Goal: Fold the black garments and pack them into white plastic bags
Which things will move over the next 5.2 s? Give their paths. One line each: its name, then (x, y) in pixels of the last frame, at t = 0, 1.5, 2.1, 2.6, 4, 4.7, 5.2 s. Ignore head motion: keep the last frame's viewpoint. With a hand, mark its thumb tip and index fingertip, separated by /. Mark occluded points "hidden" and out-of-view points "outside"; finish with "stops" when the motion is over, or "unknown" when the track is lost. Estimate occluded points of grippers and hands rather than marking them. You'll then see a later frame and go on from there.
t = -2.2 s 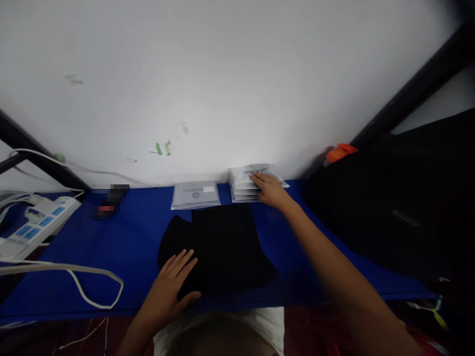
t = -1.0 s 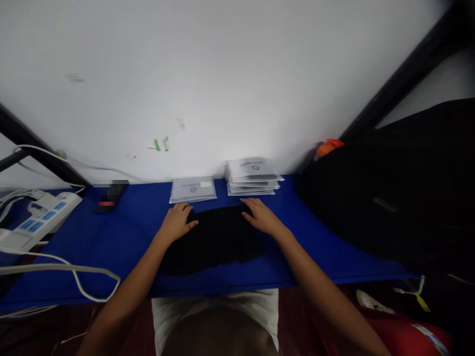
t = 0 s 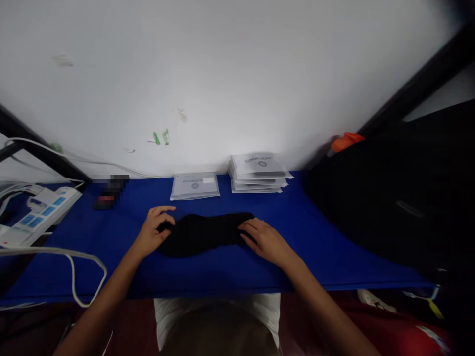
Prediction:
black garment: (208, 233) (200, 229) (219, 248) (222, 274) hidden hidden hidden
white plastic bag: (195, 186) (195, 186) (195, 186) (196, 187) (213, 226) (219, 225) (223, 244)
left hand: (167, 227)/(173, 227) (182, 226)/(172, 220) (221, 262)/(223, 248) (186, 197)/(191, 198) (195, 248)/(213, 239) (203, 246)/(212, 248) (197, 261)/(204, 263)
right hand: (243, 234)/(236, 230) (250, 230)/(246, 232) (220, 268)/(214, 233) (233, 284)/(215, 266) (212, 238)/(207, 228) (225, 236)/(219, 236) (240, 242)/(233, 217)

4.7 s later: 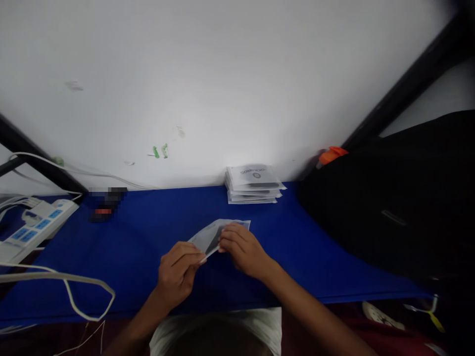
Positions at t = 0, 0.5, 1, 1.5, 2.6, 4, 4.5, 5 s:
white plastic bag: (215, 236) (219, 255) (229, 222) (250, 176) (255, 173) stops
left hand: (201, 258)/(208, 259) (194, 274)/(201, 275) (176, 260)/(181, 256) (199, 260)/(202, 258) unknown
right hand: (222, 247)/(216, 247) (237, 254)/(229, 228) (256, 223)/(231, 207) (254, 190)/(249, 172) (215, 227)/(214, 212) stops

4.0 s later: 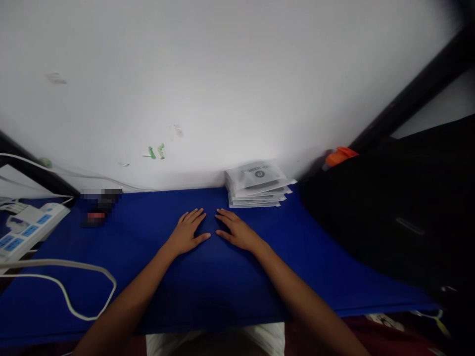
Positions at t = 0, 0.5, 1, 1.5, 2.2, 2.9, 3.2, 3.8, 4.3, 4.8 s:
white plastic bag: (258, 175) (258, 175) (258, 175) (258, 175) (258, 175) (257, 175) (256, 175) (206, 210) (197, 214) (185, 218)
right hand: (216, 233)/(213, 217) (217, 233)/(213, 217) (217, 233)/(213, 217) (217, 233)/(213, 217) (217, 233)/(213, 217) (270, 194)/(261, 179) (270, 188)/(262, 178) (217, 221)/(207, 218) (220, 224)/(219, 225) (213, 232)/(212, 238)

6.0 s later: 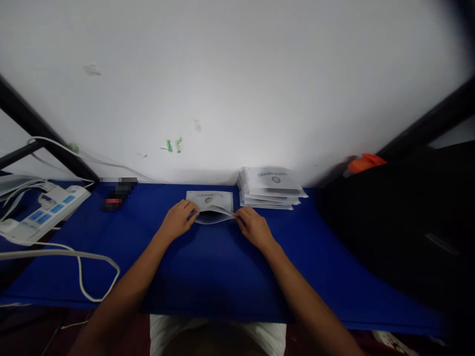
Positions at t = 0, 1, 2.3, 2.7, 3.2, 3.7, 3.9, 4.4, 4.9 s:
black garment: hidden (210, 257) (210, 249) (212, 244) (223, 259) (221, 248) (221, 248) (221, 255) (221, 262)
white plastic bag: (210, 207) (214, 217) (208, 197) stops
left hand: (198, 213)/(197, 212) (196, 222)/(208, 216) (173, 250)/(185, 228) (162, 236)/(161, 217) (197, 236)/(200, 233) (195, 247)/(198, 235) (194, 245)/(194, 241) (192, 287)/(192, 281) (198, 276)/(200, 242)
right hand: (239, 217)/(234, 217) (223, 264)/(209, 261) (245, 258)/(236, 252) (264, 258)/(255, 253) (268, 246)/(263, 244) (255, 261)/(244, 241) (267, 258)/(249, 241) (282, 284)/(271, 283) (265, 272)/(267, 279)

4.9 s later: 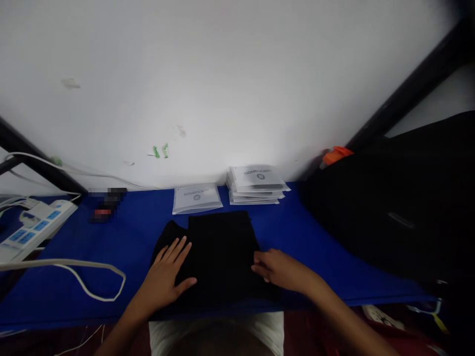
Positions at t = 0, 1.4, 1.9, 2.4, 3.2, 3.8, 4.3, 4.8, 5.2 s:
black garment: (212, 259) (215, 271) stops
white plastic bag: (259, 178) (216, 236) (207, 229) (207, 231) (217, 232) (218, 227) (199, 192) stops
left hand: (193, 277)/(193, 243) (190, 251)/(196, 250) (226, 251)/(229, 249) (211, 243)/(216, 245) (209, 246)/(212, 247) (203, 240)/(215, 230) (194, 205)/(197, 193) (201, 240)/(210, 219) (187, 244)/(185, 223)
right hand: (256, 265)/(259, 271) (235, 248)/(226, 242) (243, 252)/(231, 250) (245, 252)/(244, 266) (244, 266)/(231, 266) (218, 258)/(209, 249) (229, 273)/(214, 268) (249, 253)/(226, 242) (257, 245)/(238, 240)

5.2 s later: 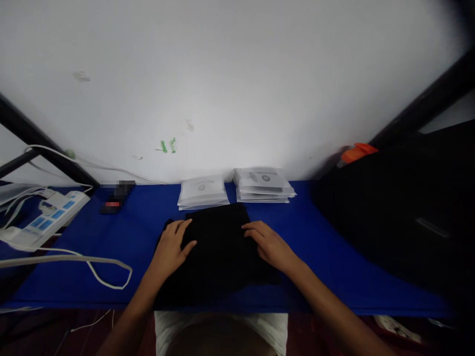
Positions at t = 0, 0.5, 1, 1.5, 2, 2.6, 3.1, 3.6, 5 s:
black garment: (217, 240) (208, 244) (219, 249) (214, 246) (208, 245) (210, 253) (218, 254) stops
white plastic bag: (264, 179) (264, 179) (264, 179) (264, 179) (264, 179) (264, 179) (264, 179) (264, 179) (211, 234)
left hand: (192, 240)/(190, 219) (158, 240)/(156, 218) (189, 253)/(195, 251) (190, 243)/(195, 238) (173, 234)/(175, 224) (188, 286)/(191, 279) (202, 275)/(193, 244) (205, 275)/(201, 242) (233, 253)/(239, 253)
right hand: (264, 244)/(244, 238) (267, 238)/(251, 235) (258, 240)/(252, 236) (237, 234)/(232, 225) (237, 243)/(235, 229) (275, 272)/(263, 272) (243, 274)/(236, 248) (266, 220)/(263, 202) (247, 252)/(241, 252)

